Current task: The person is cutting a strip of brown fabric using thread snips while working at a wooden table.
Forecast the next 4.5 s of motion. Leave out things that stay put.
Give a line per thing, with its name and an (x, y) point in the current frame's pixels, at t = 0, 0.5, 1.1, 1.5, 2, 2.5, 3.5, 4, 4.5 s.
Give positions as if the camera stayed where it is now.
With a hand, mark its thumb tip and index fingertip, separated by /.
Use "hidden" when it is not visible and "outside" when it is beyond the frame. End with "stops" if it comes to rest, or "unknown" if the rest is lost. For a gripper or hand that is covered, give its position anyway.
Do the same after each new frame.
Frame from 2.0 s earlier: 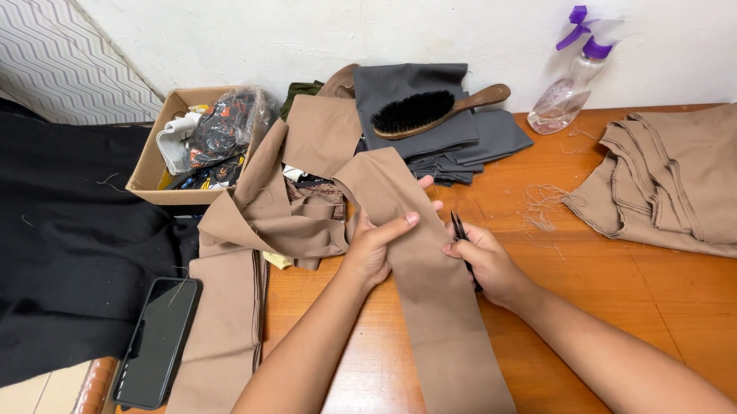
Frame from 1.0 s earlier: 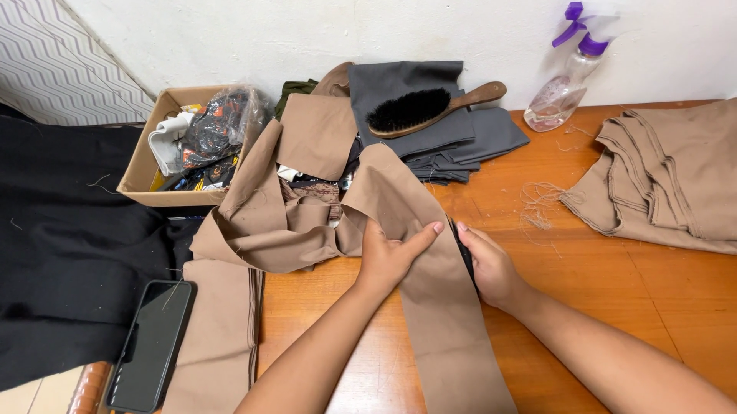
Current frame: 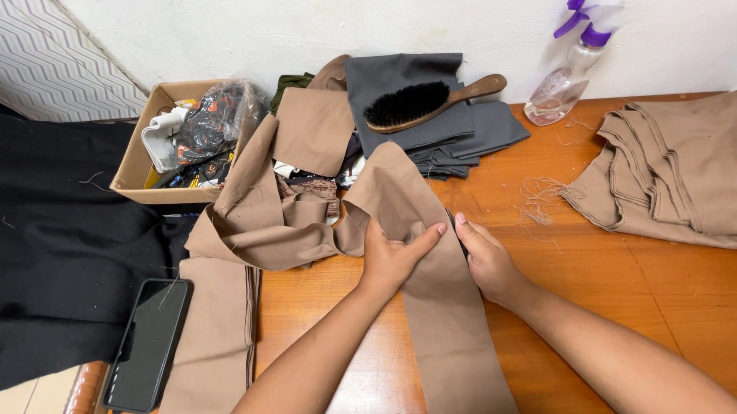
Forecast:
long brown fabric strip: (435, 265) (437, 266) (437, 266) (437, 265) (437, 266) (431, 262) (430, 261) (428, 258) (413, 311)
black thread snips: (462, 244) (463, 246) (462, 246) (465, 246) (462, 247) (459, 220) (459, 217) (457, 218) (449, 301)
left hand: (448, 229)/(411, 203) (451, 227)/(412, 200) (451, 225)/(409, 198) (451, 223)/(407, 196) (450, 224)/(409, 197) (427, 215)/(400, 195) (183, 322)/(130, 311) (218, 321)/(172, 290) (372, 295)/(379, 263)
right hand: (459, 214)/(431, 233) (463, 216)/(435, 234) (460, 215)/(430, 235) (460, 215)/(429, 232) (458, 213)/(425, 232) (447, 210)/(432, 222) (442, 212)/(437, 223) (442, 220)/(432, 230) (427, 329)/(407, 289)

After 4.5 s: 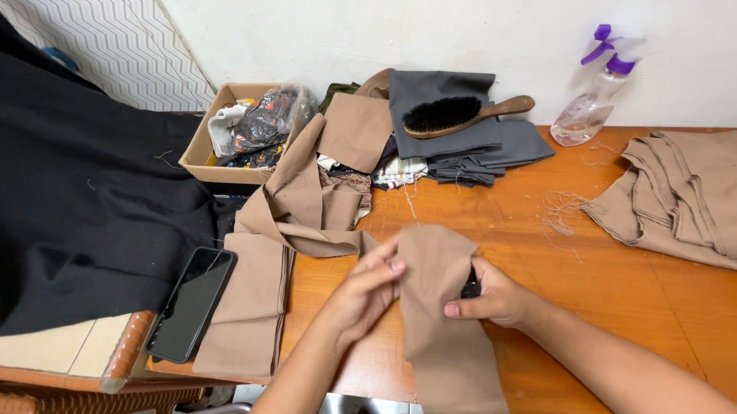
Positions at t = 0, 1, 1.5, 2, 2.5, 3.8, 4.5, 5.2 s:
long brown fabric strip: (438, 287) (429, 243) (441, 255) (444, 259) (444, 263) stops
black thread snips: (471, 285) (478, 237) (482, 235) (475, 254) stops
left hand: (404, 263)/(411, 240) (414, 190)/(427, 178) (458, 227)/(442, 197) (458, 228)/(429, 198) (452, 232)/(422, 206) (455, 233)/(426, 207) (459, 229)/(432, 203) (464, 234)/(440, 209)
right hand: (450, 308)/(433, 273) (450, 241)/(456, 232) (457, 235)/(459, 233) (471, 228)/(443, 239) (471, 230)/(447, 245) (467, 225)/(439, 242) (471, 221)/(446, 239) (471, 222)/(446, 241)

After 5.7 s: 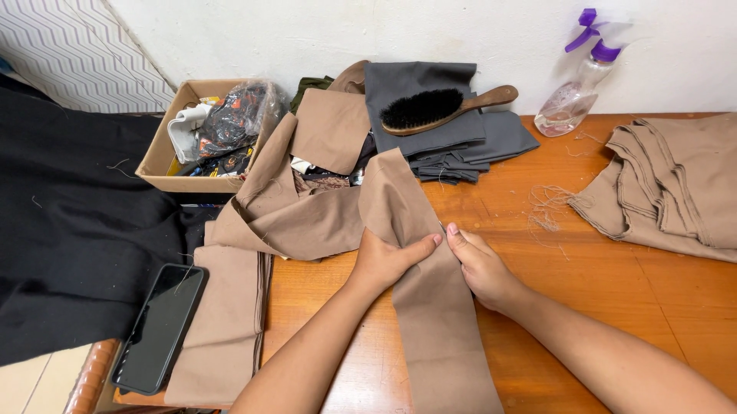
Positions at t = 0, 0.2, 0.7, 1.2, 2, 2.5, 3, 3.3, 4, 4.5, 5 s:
left hand: (446, 240)/(419, 214) (448, 241)/(421, 214) (452, 245)/(425, 218) (455, 245)/(431, 221) (460, 245)/(435, 219) (459, 243)/(434, 215) (442, 231)/(415, 206) (452, 237)/(423, 212) stops
right hand: (451, 225)/(420, 244) (449, 222)/(417, 242) (453, 219)/(428, 241) (455, 221)/(429, 244) (457, 221)/(428, 241) (453, 219)/(420, 238) (460, 220)/(429, 238) (460, 215)/(427, 238) (460, 213)/(427, 238) (460, 213)/(424, 234) (460, 214)/(425, 228)

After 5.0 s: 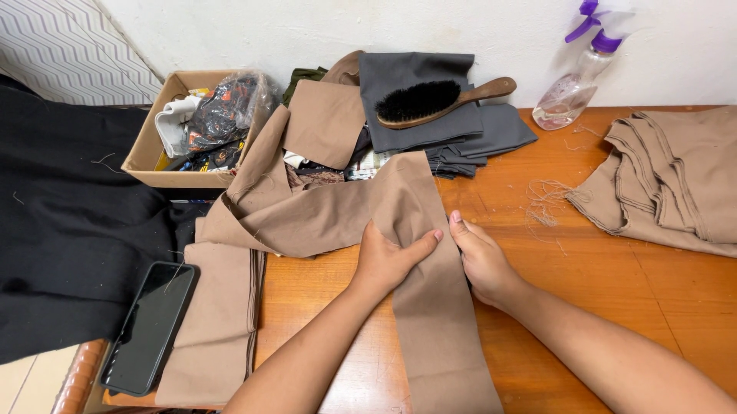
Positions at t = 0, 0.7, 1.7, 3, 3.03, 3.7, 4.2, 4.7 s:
long brown fabric strip: (432, 270) (433, 271) (433, 272) (433, 274) (433, 274) (435, 274) (414, 252) (412, 247)
left hand: (448, 235)/(418, 209) (456, 242)/(428, 212) (462, 239)/(431, 209) (461, 243)/(432, 212) (460, 243)/(431, 213) (462, 244)/(430, 211) (372, 203)/(369, 166) (370, 200)/(346, 162)
right hand: (457, 210)/(421, 224) (456, 201)/(426, 226) (457, 202)/(424, 227) (462, 202)/(428, 222) (462, 202)/(427, 221) (466, 199)/(426, 214) (437, 234)/(438, 236) (437, 249)/(438, 243)

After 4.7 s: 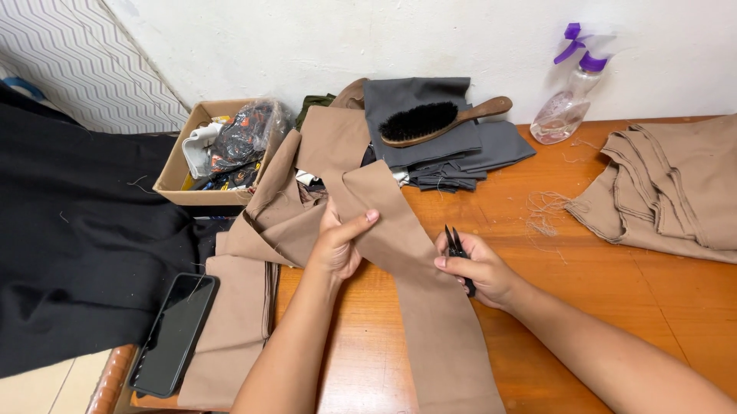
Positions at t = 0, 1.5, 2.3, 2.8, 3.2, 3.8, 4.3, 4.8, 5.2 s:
long brown fabric strip: (415, 259) (419, 261) (434, 272) (433, 273) (433, 273) (433, 273) (437, 276) stops
black thread snips: (458, 255) (471, 242) (462, 257) stops
left hand: (374, 215)/(352, 181) (422, 226)/(406, 202) (447, 248)/(422, 221) (449, 244)/(423, 216) (447, 245)/(422, 217) (451, 244)/(425, 217) (459, 247)/(431, 219) (452, 247)/(429, 220) (452, 250)/(430, 221)
right hand: (438, 260)/(439, 254) (461, 223)/(446, 231) (463, 225)/(433, 232) (461, 223)/(429, 232) (460, 221)/(425, 233) (459, 220)/(426, 233) (463, 218)/(431, 232) stops

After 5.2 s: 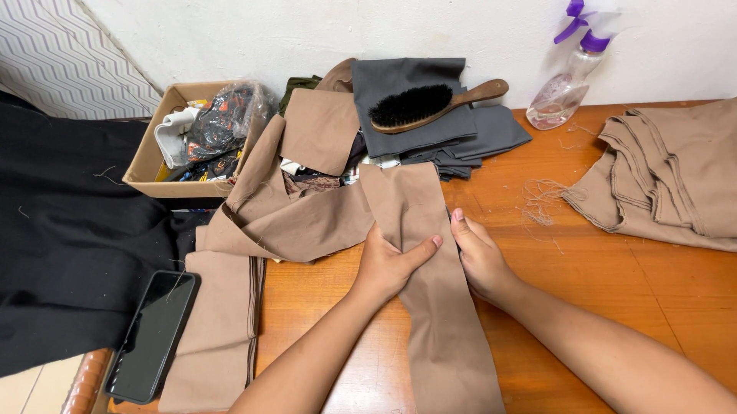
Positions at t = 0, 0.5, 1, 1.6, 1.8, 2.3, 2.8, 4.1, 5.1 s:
long brown fabric strip: (433, 270) (433, 270) (413, 255) (406, 253) (408, 260) (406, 257) (415, 268) stops
black thread snips: (458, 246) (458, 242) (458, 233) (453, 256) (452, 253) (450, 246) (464, 231) (447, 253) (451, 254)
left hand: (448, 242)/(424, 211) (448, 239)/(423, 208) (400, 212)/(387, 188) (353, 206)/(353, 173) (384, 210)/(386, 170) (423, 222)/(402, 192) (438, 243)/(422, 207) (430, 234)/(404, 214) (433, 233)/(406, 216)
right hand: (460, 205)/(424, 223) (465, 206)/(428, 220) (432, 233)/(434, 229) (433, 272)/(436, 265) (430, 268)/(434, 262) (431, 254)/(434, 247) (433, 230)/(435, 229) (444, 221)/(433, 252) (446, 227)/(416, 241)

